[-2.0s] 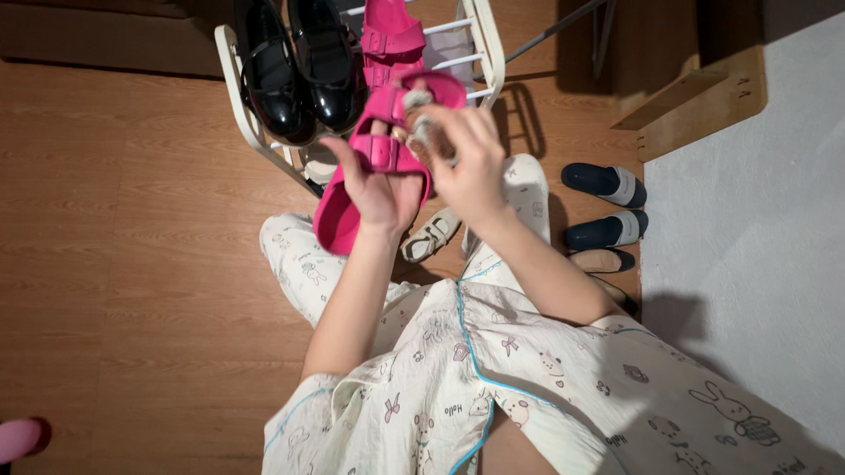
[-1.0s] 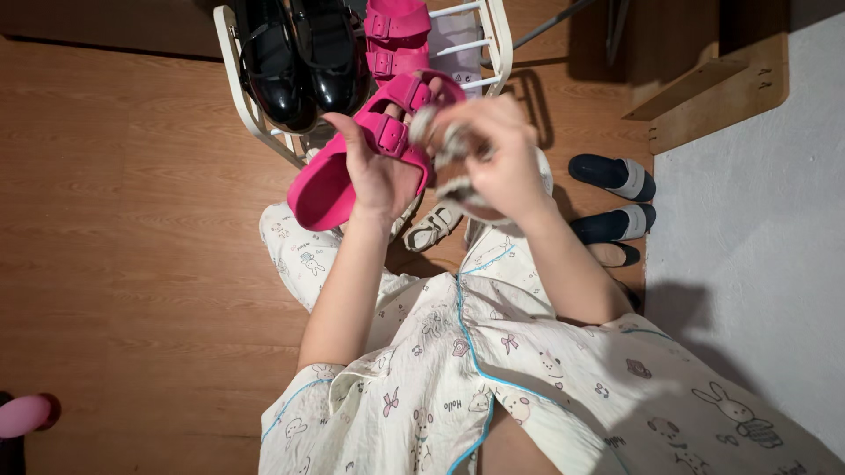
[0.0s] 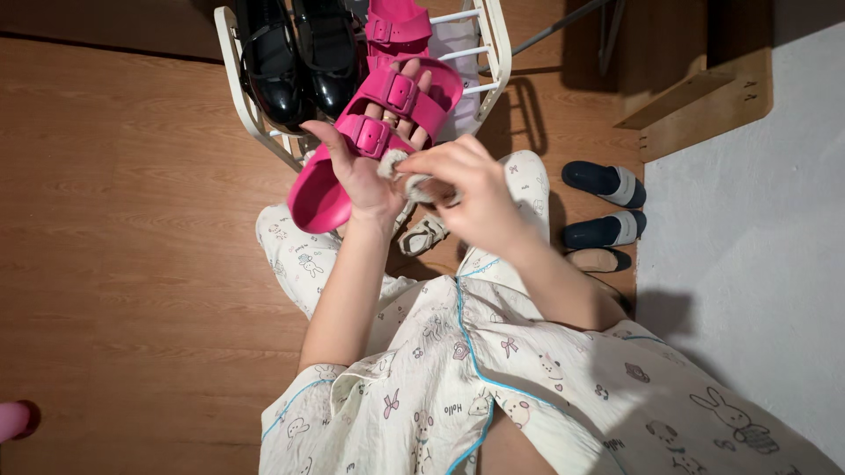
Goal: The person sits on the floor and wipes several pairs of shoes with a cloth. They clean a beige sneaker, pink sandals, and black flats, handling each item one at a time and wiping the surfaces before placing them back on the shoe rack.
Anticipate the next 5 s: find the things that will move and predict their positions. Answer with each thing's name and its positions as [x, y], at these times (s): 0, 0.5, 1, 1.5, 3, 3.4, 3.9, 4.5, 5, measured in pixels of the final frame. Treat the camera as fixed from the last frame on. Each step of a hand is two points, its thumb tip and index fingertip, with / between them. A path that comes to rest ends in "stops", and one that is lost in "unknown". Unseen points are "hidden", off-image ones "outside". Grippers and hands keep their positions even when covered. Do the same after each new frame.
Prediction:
pink two-strap sandal: [375, 142] [386, 137] [390, 156] [368, 152] [395, 132] [392, 117] [400, 145] [391, 133] [373, 141]
brown and white cloth: [416, 181] [411, 194] [439, 132] [449, 119] [456, 125] [406, 150] [465, 119] [457, 121] [398, 164]
left hand: [300, 123]/[394, 61] [291, 123]/[376, 70] [323, 127]/[411, 71] [340, 114]/[411, 117] [324, 125]/[365, 105] [313, 130]/[364, 79] [328, 127]/[380, 108] [309, 112]/[374, 91] [300, 122]/[367, 69]
right hand: [436, 182]/[411, 161] [419, 209]/[398, 190] [443, 118]/[439, 99] [432, 126]/[437, 107] [457, 118]/[490, 85] [426, 172]/[437, 130] [482, 114]/[493, 72] [478, 116]/[487, 84] [404, 190]/[393, 161]

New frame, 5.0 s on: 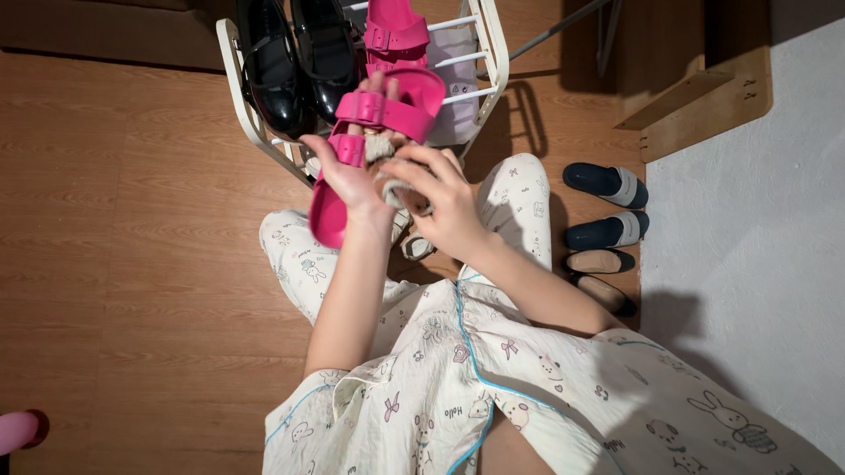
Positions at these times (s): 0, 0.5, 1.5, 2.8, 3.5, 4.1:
pink two-strap sandal: [370, 149] [394, 131] [405, 129] [426, 146] [390, 129] [397, 124]
brown and white cloth: [393, 172] [430, 147] [412, 103] [454, 101] [413, 171] [430, 120]
left hand: [297, 133]/[362, 79] [335, 137]/[387, 114] [332, 135]/[399, 97] [334, 133]/[410, 117] [305, 123]/[366, 89] [363, 132]/[388, 99]
right hand: [401, 197]/[389, 168] [419, 176]/[433, 121] [419, 138]/[416, 100] [473, 116]/[474, 78] [436, 194]/[424, 162] [441, 143]/[446, 101]

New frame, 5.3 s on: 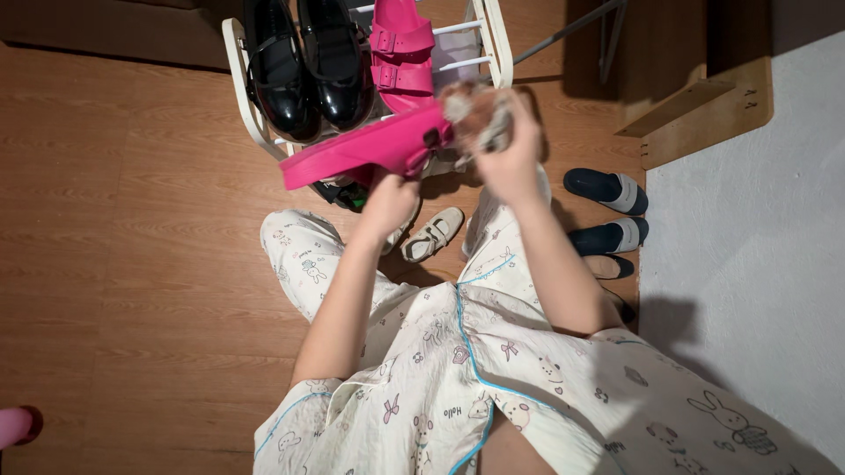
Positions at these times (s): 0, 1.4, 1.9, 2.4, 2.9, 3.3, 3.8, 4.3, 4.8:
pink two-strap sandal: [374, 145] [372, 162] [373, 157] [412, 163] [395, 140] [412, 160] [422, 138] [421, 157] [424, 172]
brown and white cloth: [475, 119] [429, 147] [440, 142] [445, 125] [452, 154] [463, 126] [479, 126] [522, 85] [474, 121]
left hand: [412, 182]/[415, 173] [440, 180]/[449, 163] [428, 174]/[439, 162] [431, 208]/[440, 203] [412, 192]/[418, 186] [426, 201]/[427, 203] [467, 184]/[435, 122] [457, 169]/[405, 101] [441, 186]/[440, 137]
right hand: [479, 127]/[493, 94] [438, 165]/[428, 136] [446, 168]/[434, 143] [445, 139]/[440, 110] [449, 168]/[448, 139] [430, 134]/[461, 90] [455, 122]/[486, 108] [537, 71]/[561, 44] [487, 135]/[460, 116]

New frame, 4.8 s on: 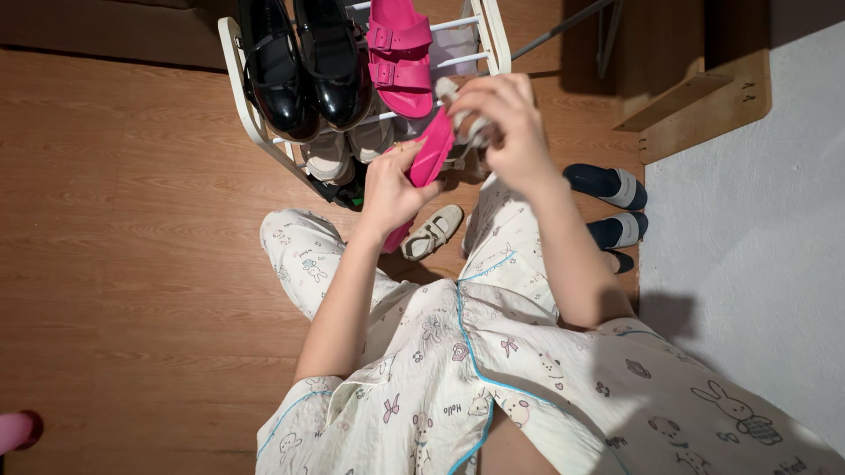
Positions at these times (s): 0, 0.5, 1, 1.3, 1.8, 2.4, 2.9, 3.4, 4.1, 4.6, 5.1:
pink two-strap sandal: [420, 169] [413, 153] [430, 127] [442, 114] [454, 103] [393, 116] [403, 124] [370, 112] [444, 133] [469, 34] [476, 0]
brown and white cloth: [469, 116] [445, 143] [446, 137] [492, 115] [516, 89] [485, 116] [438, 160] [435, 168] [516, 147] [506, 74] [499, 49]
left hand: [438, 182]/[435, 133] [433, 164]/[421, 137] [423, 160]/[417, 130] [420, 169]/[413, 147] [467, 198]/[449, 142] [361, 148]/[392, 123] [379, 149]/[407, 134] [365, 140]/[374, 123] [445, 168]/[414, 125] [451, 130]/[423, 81] [441, 136]/[435, 83]
right hand: [483, 130]/[455, 112] [436, 160]/[436, 131] [452, 152]/[446, 133] [482, 105]/[493, 86] [487, 91]/[513, 72] [461, 117]/[483, 85] [445, 166]/[427, 131] [450, 174]/[437, 159] [486, 158]/[490, 128] [479, 125]/[481, 103] [476, 109]/[468, 90]

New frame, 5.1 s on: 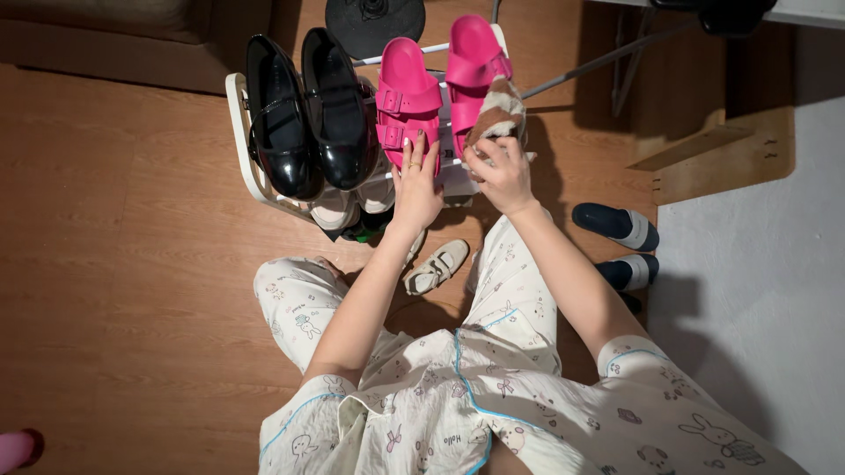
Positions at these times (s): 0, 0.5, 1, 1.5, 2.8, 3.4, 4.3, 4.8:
pink two-strap sandal: [475, 82] [472, 90] [470, 124] stops
brown and white cloth: [498, 116] [495, 122] [454, 163] [514, 139] [429, 150] [412, 181] [426, 164] [483, 200]
glossy black strap shoe: [338, 108] [338, 108] [339, 107] [411, 147] [402, 222] [371, 224] [402, 202] [396, 196]
left hand: [439, 190]/[435, 142] [423, 185]/[428, 140] [376, 157]/[353, 137] [321, 152]/[384, 144] [375, 193]/[429, 173] [457, 223]/[450, 202] [312, 182]/[392, 167] [400, 177]/[421, 174]
right hand: [474, 169]/[466, 153] [480, 156]/[474, 143] [463, 157]/[471, 121] [539, 131]/[543, 104] [438, 188]/[426, 164] [431, 199]/[414, 189] [461, 191]/[431, 161] [492, 206]/[494, 176]

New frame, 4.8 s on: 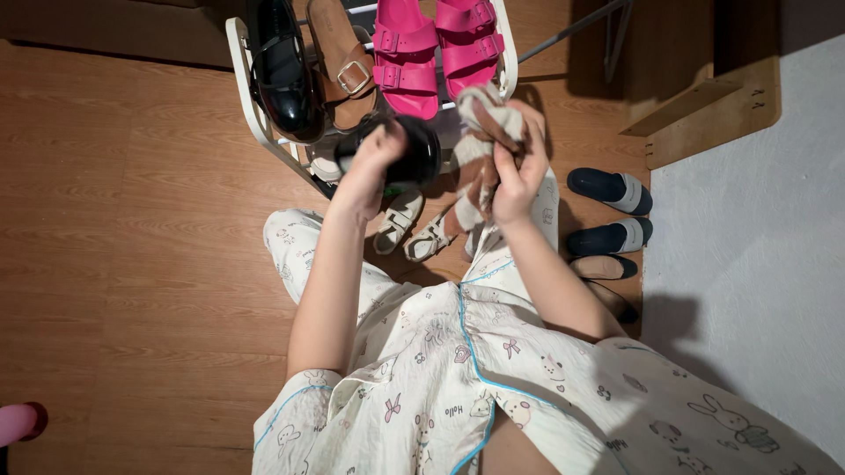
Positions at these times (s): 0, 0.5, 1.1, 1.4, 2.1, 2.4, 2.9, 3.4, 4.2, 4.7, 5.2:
brown and white cloth: [482, 145] [436, 141] [458, 115] [490, 82] [488, 82] [477, 90] [441, 119] [416, 127] [439, 124] [455, 180] [447, 170]
glossy black strap shoe: [393, 150] [409, 119] [433, 124] [438, 121] [436, 97] [433, 99] [401, 117] [403, 153] [381, 173] [412, 197] [437, 143]
left hand: [397, 122]/[418, 125] [440, 218]/[441, 152] [425, 225]/[444, 169] [439, 235]/[448, 187] [436, 214]/[445, 188] [463, 192]/[443, 128] [347, 132]/[387, 75] [326, 145]/[388, 97] [431, 182]/[427, 150] [412, 218]/[418, 195] [435, 153]/[429, 138]
right hand: [491, 151]/[492, 118] [466, 148]/[441, 123] [465, 120]/[462, 106] [494, 78]/[504, 62] [468, 80]/[503, 59] [468, 89]/[489, 91] [446, 138]/[446, 116] [431, 152]/[425, 131] [449, 132]/[447, 118] [462, 220]/[440, 175] [433, 197]/[433, 161]

